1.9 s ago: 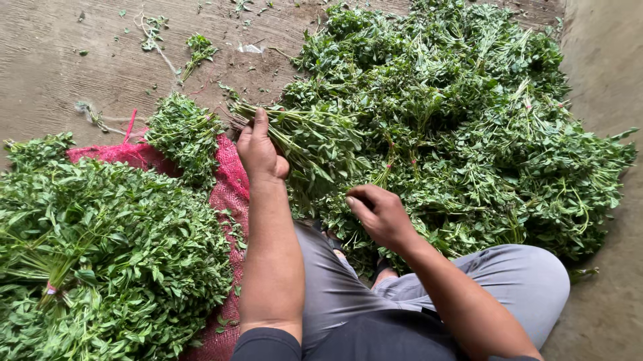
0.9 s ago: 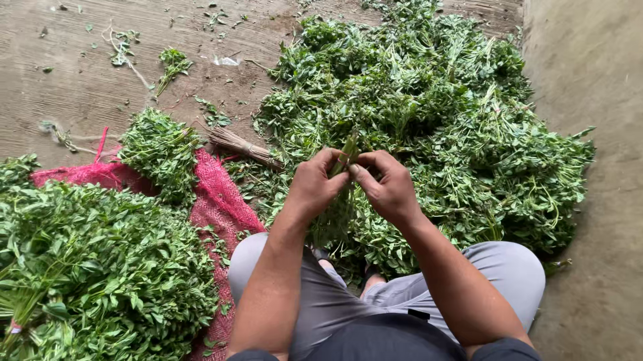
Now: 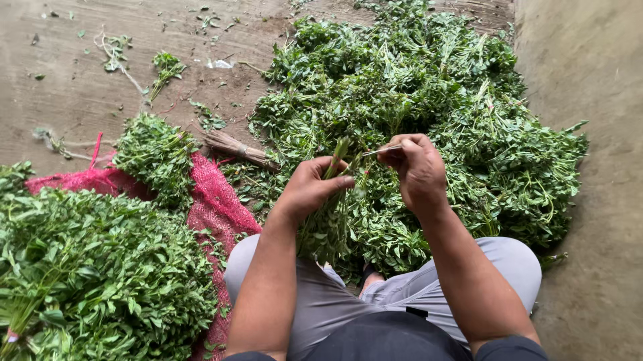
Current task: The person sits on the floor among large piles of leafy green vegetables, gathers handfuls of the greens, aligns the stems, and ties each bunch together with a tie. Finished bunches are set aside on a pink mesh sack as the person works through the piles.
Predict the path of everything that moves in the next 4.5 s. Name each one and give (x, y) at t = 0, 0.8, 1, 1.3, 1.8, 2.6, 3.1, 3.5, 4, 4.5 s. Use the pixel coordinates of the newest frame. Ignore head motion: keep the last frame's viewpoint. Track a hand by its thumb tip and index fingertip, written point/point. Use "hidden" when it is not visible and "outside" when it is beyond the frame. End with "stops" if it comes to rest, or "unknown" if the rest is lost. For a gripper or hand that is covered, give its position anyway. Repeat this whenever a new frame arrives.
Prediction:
bunch of leafy greens: (327, 209) (332, 207) (332, 200) (340, 198) (343, 204) (358, 209) (350, 211) (355, 222) (368, 206) (346, 186)
thin tie band: (376, 151) (376, 151) (369, 155) (373, 158) (379, 162) (393, 172) (402, 177) (408, 177) (415, 177) hidden
left hand: (353, 183)/(351, 175) (354, 179)/(358, 165) (349, 175)/(351, 160) (354, 175)/(354, 166) (355, 172)/(354, 160) (358, 186)/(368, 173) (356, 177)/(359, 170) (362, 201)/(362, 191) (370, 200)/(381, 193) (378, 190)/(385, 180)
right hand: (405, 142)/(398, 147) (408, 136)/(399, 139) (390, 144)/(384, 144) (383, 147)/(376, 151) (422, 169)/(409, 168) (368, 175)/(364, 167) (416, 170)/(398, 162) (375, 203)/(367, 184) (429, 177)/(407, 172) (411, 171)/(395, 172)

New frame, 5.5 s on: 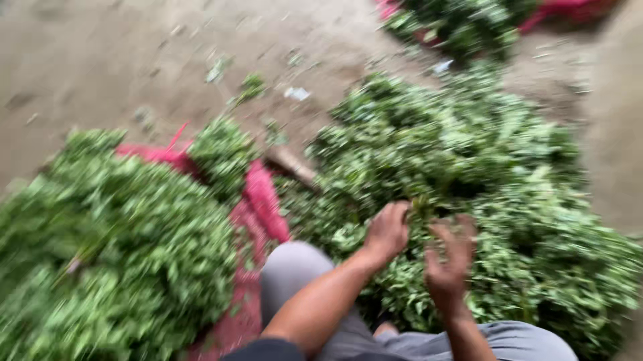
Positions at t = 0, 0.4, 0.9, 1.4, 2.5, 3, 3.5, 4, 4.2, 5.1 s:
bunch of leafy greens: (402, 236) (246, 127) (201, 139) stops
bunch of leafy greens: hidden hidden (489, 289) (514, 276) (356, 179) (370, 197) (397, 247) (406, 252) (405, 250) (360, 198)
small bunch of leafy greens: hidden hidden hidden hidden (465, 275) (453, 246) (410, 243) (415, 251) (408, 252) hidden
left hand: (405, 216)/(404, 207) (243, 119)/(249, 115) (374, 172)/(368, 153) (395, 183)/(393, 166) (341, 147)/(342, 140) (377, 171)/(373, 164) (409, 219)/(420, 217) (421, 231)/(430, 220) (409, 221)/(415, 216) (343, 152)/(353, 150)
right hand: (433, 244)/(434, 231) (544, 274)/(546, 267) (482, 292)/(481, 286) (540, 263)/(537, 258) (513, 274)/(516, 275) (493, 240)/(491, 232) (427, 210)/(425, 210) (427, 210)/(428, 211) (425, 204)/(425, 202) (409, 225)/(412, 215)

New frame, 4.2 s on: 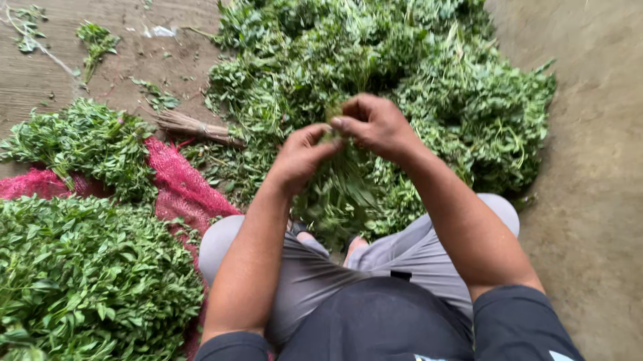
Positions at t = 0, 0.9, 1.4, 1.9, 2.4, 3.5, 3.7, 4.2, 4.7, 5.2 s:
bunch of leafy greens: (340, 175) (275, 136) (249, 126) (257, 131) (241, 120) (229, 119) (233, 115) (241, 115) (240, 116) (199, 101)
left hand: (334, 142)/(338, 133) (229, 89)/(241, 82) (196, 87)/(207, 82) (205, 91)/(211, 88) (186, 100)/(191, 102) (165, 115)/(177, 118) (177, 111)/(187, 113) (178, 102)/(188, 106) (179, 95)/(182, 97) (136, 90)/(145, 85)
right hand: (341, 119)/(343, 115) (332, 149)/(333, 136) (334, 214)/(332, 202) (302, 163)/(307, 159) (324, 179)/(324, 175) (331, 216)/(329, 209) (310, 195)/(309, 189) (252, 163)/(259, 161) (293, 163)/(288, 146) (314, 224)/(310, 217)

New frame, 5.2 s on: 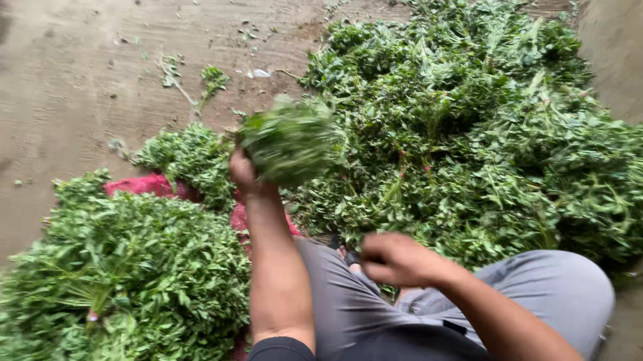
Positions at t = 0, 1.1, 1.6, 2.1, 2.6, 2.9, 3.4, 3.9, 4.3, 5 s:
bunch of leafy greens: (286, 140) (288, 166) (270, 173) (293, 177) (359, 183) (372, 188) (371, 190) (372, 193) (377, 199) (391, 197)
thin tie band: hidden hidden hidden hidden hidden hidden (401, 156) (401, 153) (394, 152) (426, 145)
left hand: (242, 129)/(248, 125) (256, 129)/(265, 117) (255, 128)/(265, 117) (258, 125)/(266, 115) (367, 161)/(369, 147) (382, 169)/(387, 148) (387, 175)/(388, 157) (388, 167)/(392, 155) (389, 159)/(390, 152) (399, 172)/(399, 163)
right hand: (371, 263)/(367, 255) (326, 219)/(328, 207) (376, 238)/(371, 223) (358, 246)/(363, 240) (409, 169)/(408, 161) (389, 156)/(392, 152) (425, 157)/(423, 159) (423, 156)/(419, 160) (432, 166)/(429, 170) (488, 144)/(462, 143)

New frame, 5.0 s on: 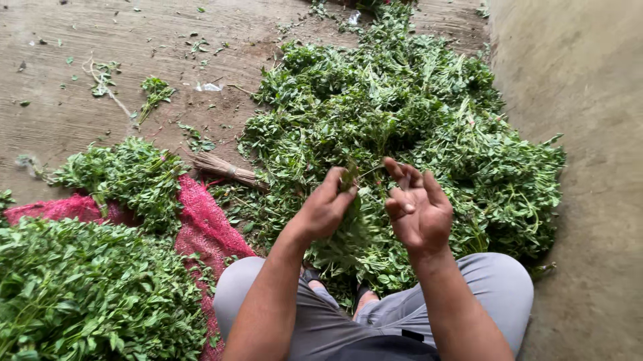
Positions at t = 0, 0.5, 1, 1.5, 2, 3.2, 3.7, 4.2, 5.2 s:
bunch of leafy greens: (344, 221) (346, 231) (367, 225) (332, 218) hidden (163, 188) stops
bunch of greens with pink band: hidden hidden hidden hidden hidden (450, 194) (407, 195) (301, 171) (295, 167)
small bunch of leafy greens: hidden hidden hidden hidden hidden hidden hidden (390, 251) (542, 134)
left hand: (350, 194)/(350, 185) (366, 204)/(368, 197) (380, 197)/(385, 188) (334, 190)/(337, 180) (229, 142)/(215, 126) (334, 161)/(333, 152) (373, 186)/(371, 163) (301, 150)/(296, 141) (287, 153)/(288, 140)
right hand: (426, 169)/(405, 168) (406, 207)/(407, 220) (404, 193)/(399, 194) (361, 215)/(360, 198) (450, 198)/(453, 194) (487, 174)/(485, 173) (432, 181)/(422, 161) (380, 230)/(386, 225) (565, 173)/(550, 179)

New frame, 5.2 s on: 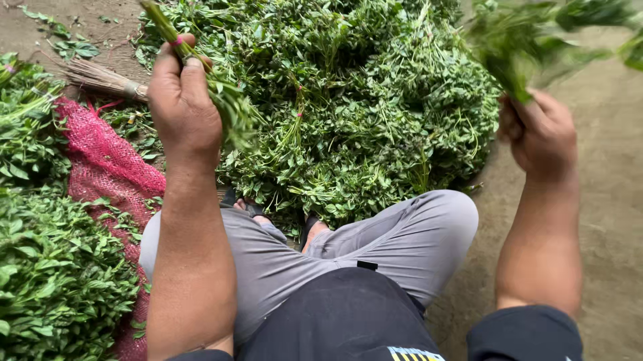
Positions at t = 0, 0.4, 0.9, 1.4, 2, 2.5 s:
bunch of greens with pink band: (213, 85) (174, 59) (155, 63) (168, 59) (181, 49) (193, 71)
small bunch of leafy greens: (512, 50) (418, 39) (322, 108) hidden hidden hidden
small bunch of leafy greens: (288, 140) (288, 140) (288, 140) (288, 140) (357, 75) (376, 147)
left hand: (197, 62)/(196, 41) (153, 33)/(137, 26) (139, 32)/(121, 21) (142, 26)/(134, 23) (165, 24)/(157, 17) (170, 30)/(162, 21)
right hand: (526, 99)/(509, 105) (488, 79)/(478, 90) (377, 99)/(379, 104) (317, 102)/(299, 94) (409, 109)/(403, 115) (422, 124)/(418, 131)

